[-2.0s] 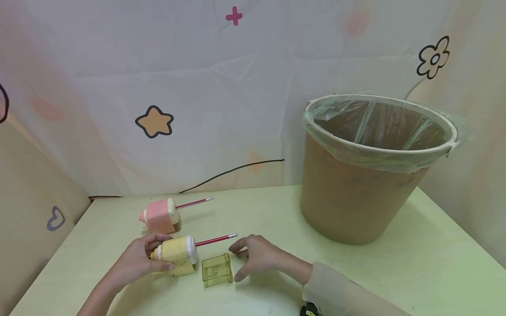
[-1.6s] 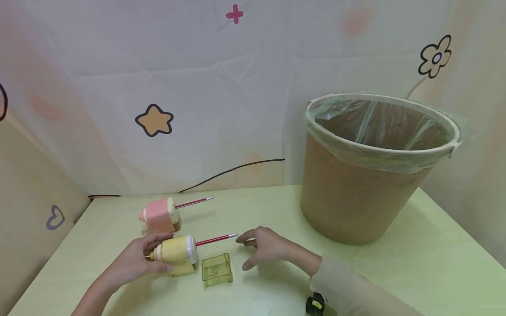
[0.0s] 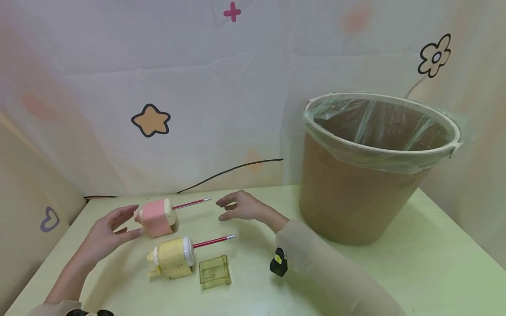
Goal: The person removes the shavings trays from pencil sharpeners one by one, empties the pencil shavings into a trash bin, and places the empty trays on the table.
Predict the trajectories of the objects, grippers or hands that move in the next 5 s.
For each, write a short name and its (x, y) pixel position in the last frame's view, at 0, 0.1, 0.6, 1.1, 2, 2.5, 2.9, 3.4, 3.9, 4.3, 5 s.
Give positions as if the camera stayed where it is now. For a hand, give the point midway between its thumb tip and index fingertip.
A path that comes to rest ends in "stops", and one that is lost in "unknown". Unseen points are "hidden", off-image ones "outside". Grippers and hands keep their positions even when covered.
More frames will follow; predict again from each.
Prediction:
pink pencil sharpener with red pencil: (157, 218) (157, 218) (158, 216) (158, 216) (165, 209) (164, 206) (165, 205) (165, 206) (162, 207) (165, 209) (168, 207)
left hand: (151, 212) (153, 211) (159, 209) (164, 208) (168, 201) (168, 198) (168, 198) (168, 195) (167, 199) (170, 202) (174, 200)
right hand: (224, 208) (221, 208) (212, 213) (209, 214) (200, 207) (189, 206) (188, 205) (188, 204) (187, 205) (190, 207) (193, 206)

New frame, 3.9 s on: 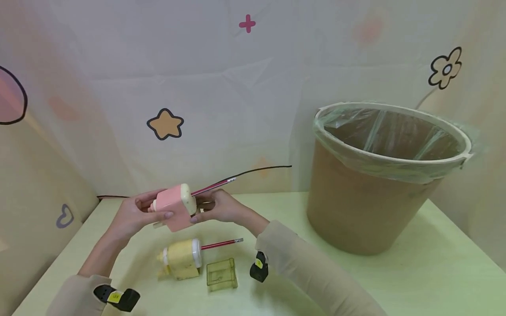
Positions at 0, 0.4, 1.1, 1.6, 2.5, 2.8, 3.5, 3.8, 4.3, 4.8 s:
transparent pink shavings tray: (194, 212) (197, 215) (200, 213) (202, 213) (201, 212) (203, 211) (204, 208) (204, 208) (206, 210) (211, 211)
right hand: (197, 206) (200, 208) (203, 207) (205, 207) (207, 206) (209, 206) (218, 202) (219, 202) (222, 203) (227, 204)

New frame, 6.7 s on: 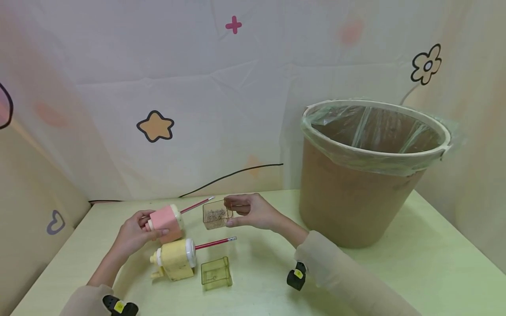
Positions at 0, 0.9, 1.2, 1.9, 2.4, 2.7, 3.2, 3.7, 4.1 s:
transparent pink shavings tray: (216, 213) (223, 213) (227, 212) (240, 203) (254, 187) (262, 179) (282, 159) (304, 140) (324, 125)
right hand: (231, 207) (237, 206) (241, 205) (253, 198) (266, 185) (275, 176) (294, 159) (318, 141) (336, 129)

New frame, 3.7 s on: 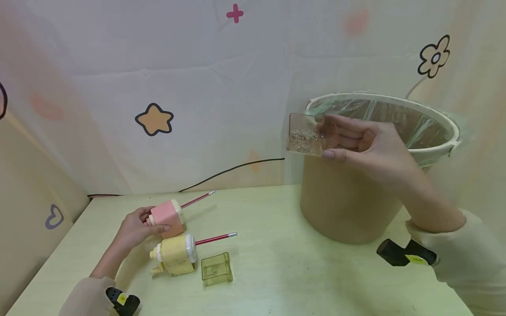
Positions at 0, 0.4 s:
transparent pink shavings tray: (308, 135) (328, 121)
right hand: (322, 137) (340, 125)

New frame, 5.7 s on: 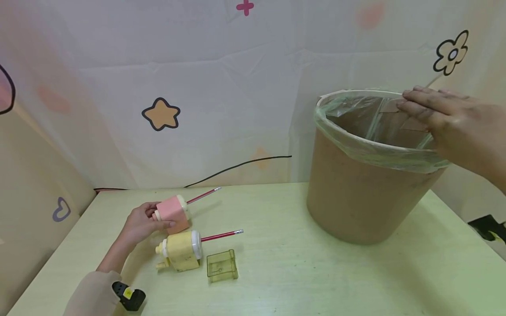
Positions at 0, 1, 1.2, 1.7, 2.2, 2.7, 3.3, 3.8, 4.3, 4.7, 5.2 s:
transparent pink shavings tray: (401, 114) (415, 108) (418, 104) (416, 104) (402, 106) (371, 116) (334, 123) (308, 130) (280, 143) (266, 150) (249, 154)
right hand: (401, 111) (420, 104) (424, 104) (423, 108) (410, 111) (383, 122) (348, 129) (321, 135) (293, 149) (279, 155) (261, 158)

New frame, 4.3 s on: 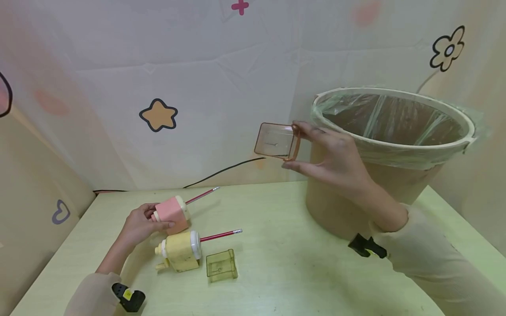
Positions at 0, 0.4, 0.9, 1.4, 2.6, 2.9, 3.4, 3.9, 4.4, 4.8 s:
transparent pink shavings tray: (276, 141) (263, 149) (246, 153) (226, 168) (212, 202) (210, 208) (209, 214) (211, 217) (210, 222) (210, 223)
right hand: (289, 147) (276, 154) (258, 157) (239, 167) (225, 197) (224, 204) (222, 208) (222, 211) (222, 213) (222, 216)

